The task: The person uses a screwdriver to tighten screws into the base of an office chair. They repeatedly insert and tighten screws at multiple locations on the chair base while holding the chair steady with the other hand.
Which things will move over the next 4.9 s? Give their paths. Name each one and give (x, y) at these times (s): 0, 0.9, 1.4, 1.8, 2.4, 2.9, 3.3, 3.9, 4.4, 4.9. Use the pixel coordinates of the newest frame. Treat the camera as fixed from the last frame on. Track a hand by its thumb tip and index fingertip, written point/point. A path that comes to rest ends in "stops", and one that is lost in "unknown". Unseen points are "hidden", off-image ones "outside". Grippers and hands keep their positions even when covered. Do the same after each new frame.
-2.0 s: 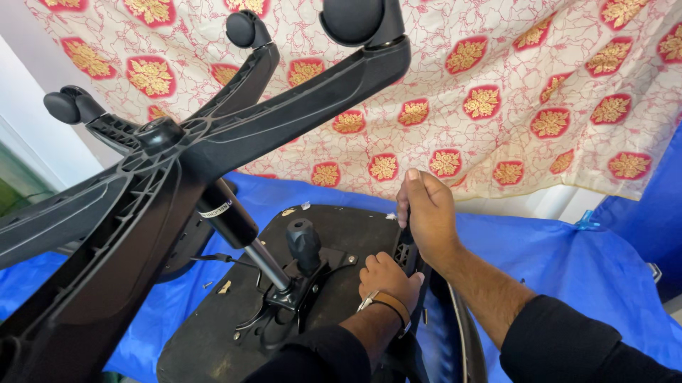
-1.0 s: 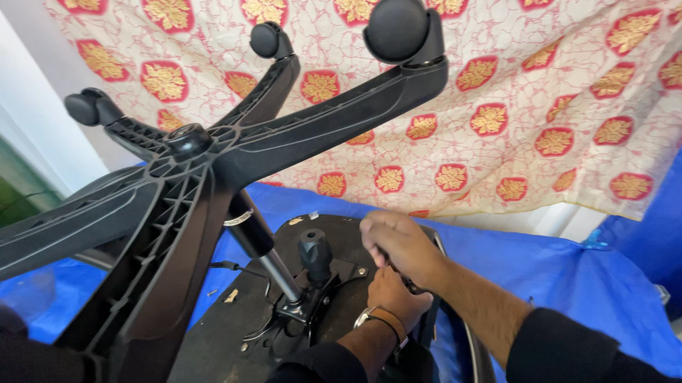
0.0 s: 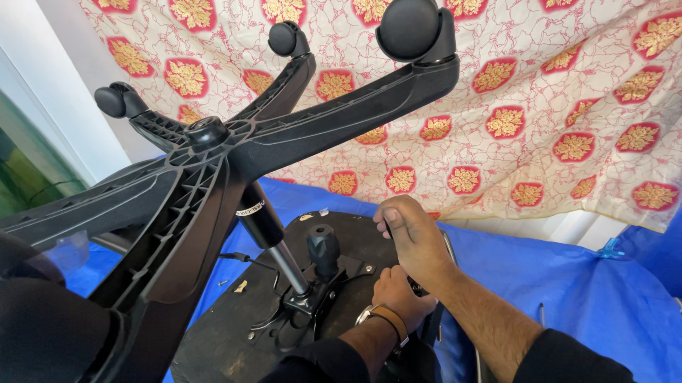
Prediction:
black office chair: (259, 216) (260, 215) (258, 213) (259, 216) (260, 207) (262, 206) stops
black-handled screwdriver: (392, 236) (445, 229) (444, 238) (431, 246) (418, 273) (442, 269) (403, 265) (396, 263) (424, 242) (416, 249)
left hand: (436, 302)/(409, 279) (437, 302)/(407, 278) (438, 303)/(408, 277) (439, 306)/(409, 280) (438, 308)/(417, 277) (433, 308)/(422, 281) (433, 306)/(428, 286) (431, 310)/(434, 301) (433, 311)/(420, 276) (432, 315)/(424, 281)
right hand: (390, 209)/(381, 218) (436, 215)/(438, 204) (442, 208)/(437, 212) (429, 198)/(422, 224) (403, 212)/(393, 220) (444, 206)/(436, 217) (385, 258)/(394, 259) (377, 264)/(388, 268) (402, 224)/(402, 236) (401, 201)/(398, 217)

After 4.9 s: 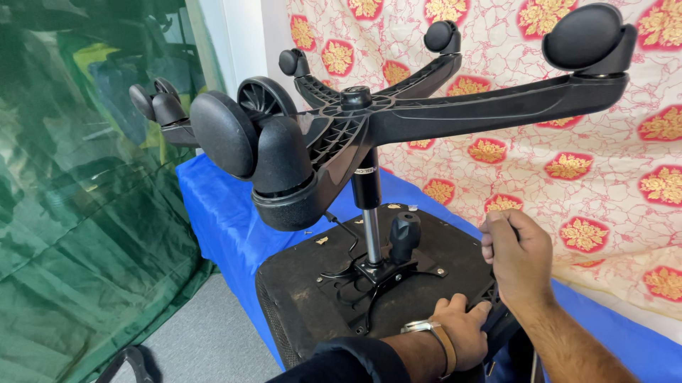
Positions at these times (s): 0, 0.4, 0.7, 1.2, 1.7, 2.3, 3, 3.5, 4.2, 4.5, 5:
black-handled screwdriver: (494, 266) (497, 268) (495, 271) (490, 273) (490, 271) (495, 278) (502, 281) (521, 275) (507, 262) (491, 258) (495, 257)
left hand: (485, 339)/(488, 306) (484, 335)/(485, 302) (483, 334)/(485, 302) (484, 336)/(485, 303) (484, 336)/(485, 302) (485, 337)/(486, 304) (489, 338)/(479, 312) (483, 335)/(468, 307) (482, 337)/(460, 302) stops
right hand: (496, 216)/(486, 230) (502, 213)/(492, 227) (497, 214)/(487, 229) (486, 215)/(480, 228) (479, 215)/(473, 228) (485, 218)/(477, 230) (508, 235)/(496, 245) (546, 238)/(534, 244) (521, 223)/(509, 238) (498, 215)/(491, 227) (502, 207)/(495, 228)

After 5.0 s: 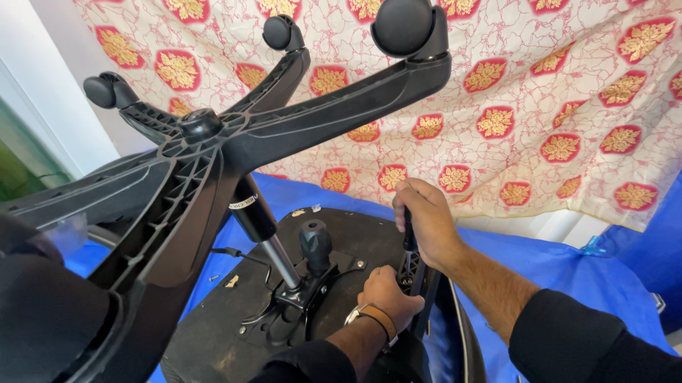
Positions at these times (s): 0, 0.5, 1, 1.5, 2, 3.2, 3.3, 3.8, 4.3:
black-handled screwdriver: (409, 234) (404, 230) (402, 237) (409, 247) (418, 243) (528, 298) (536, 309) (457, 366) (440, 358)
left hand: (419, 301)/(396, 281) (417, 300)/(394, 281) (418, 303)/(394, 284) (416, 301)/(392, 281) (416, 303)/(391, 280) (415, 307)/(412, 324) (394, 300)/(391, 313) (285, 260)/(273, 280) (263, 251)/(272, 252)
right hand: (401, 185)/(401, 206) (399, 182)/(392, 196) (387, 194)/(397, 213) (411, 203)/(402, 206) (416, 195)/(413, 217) (582, 255)/(580, 257) (574, 263)/(575, 263) (415, 284)/(419, 313) (401, 281)/(406, 317)

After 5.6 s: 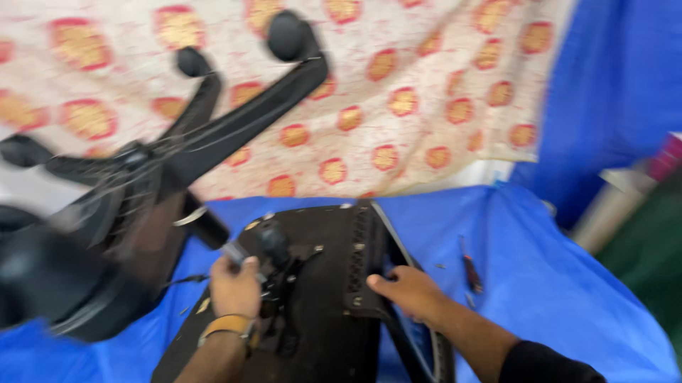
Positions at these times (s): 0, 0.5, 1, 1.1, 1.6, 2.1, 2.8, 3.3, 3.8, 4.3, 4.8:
black office chair: (200, 221) (262, 241) (221, 228) (206, 217) (203, 217) (155, 244) (195, 225) (199, 217) (197, 211) (204, 233) (198, 228)
right hand: (371, 279)/(387, 287) (409, 368)/(407, 331) (419, 372)/(424, 338) (413, 359)/(421, 327) (377, 329)/(398, 331) (357, 337)/(374, 335) (368, 310)/(382, 302) (363, 290)/(374, 288) (350, 290)/(360, 284) (347, 290)/(352, 289) (346, 289)/(356, 289)

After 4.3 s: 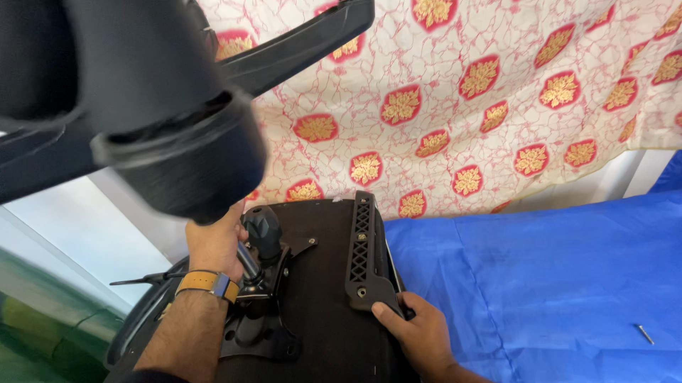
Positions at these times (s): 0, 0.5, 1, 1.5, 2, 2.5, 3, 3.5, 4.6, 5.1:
black office chair: (208, 207) (201, 200) (208, 211) (186, 193) (165, 206) (164, 201) (160, 196) (156, 193) (158, 234) (167, 229)
left hand: (241, 203)/(235, 206) (241, 198)/(234, 209) (240, 210)/(232, 211) (231, 199)/(220, 208) (219, 208)/(208, 213) (216, 208)/(205, 218) (265, 271)/(243, 283) (361, 248)/(323, 247) (364, 263)/(340, 265) (368, 267)/(345, 269)
right hand: (377, 307)/(386, 308) (375, 305)/(391, 308) (385, 329)/(396, 324) (387, 365)/(390, 336) (379, 360)/(377, 332) (375, 355)/(375, 336) (374, 346)/(374, 331) (374, 347)/(369, 326) (407, 361)/(395, 348) (410, 234)/(423, 253)

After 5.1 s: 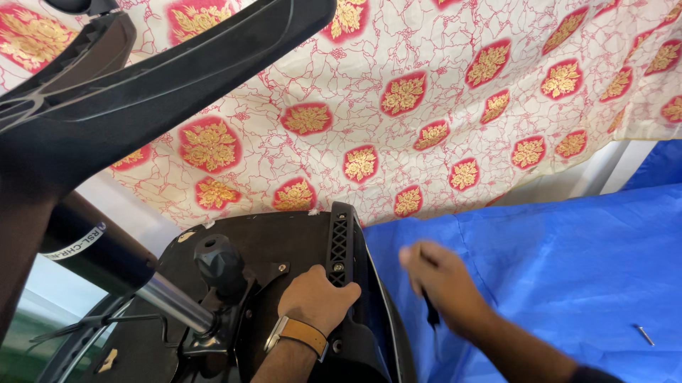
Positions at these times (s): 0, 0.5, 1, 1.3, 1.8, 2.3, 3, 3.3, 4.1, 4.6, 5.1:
black office chair: (96, 249) (130, 240) (145, 238) (153, 242) (144, 236) (142, 234) (145, 234) (142, 235) (143, 236) (145, 237) (150, 239)
black-handled screwdriver: (432, 309) (344, 220) (325, 217) (322, 222) (319, 224) (321, 214) (319, 213) (322, 215) (320, 223) (315, 221) (314, 222)
right hand: (403, 254)/(415, 276) (327, 151)/(334, 179) (304, 154)/(316, 178) (304, 161)/(311, 176) (304, 172)/(302, 188) (296, 182)/(308, 178) (315, 184)/(301, 171) (307, 197)/(305, 179) (315, 205)/(297, 193) (306, 203)/(287, 180) (300, 204)/(290, 183)

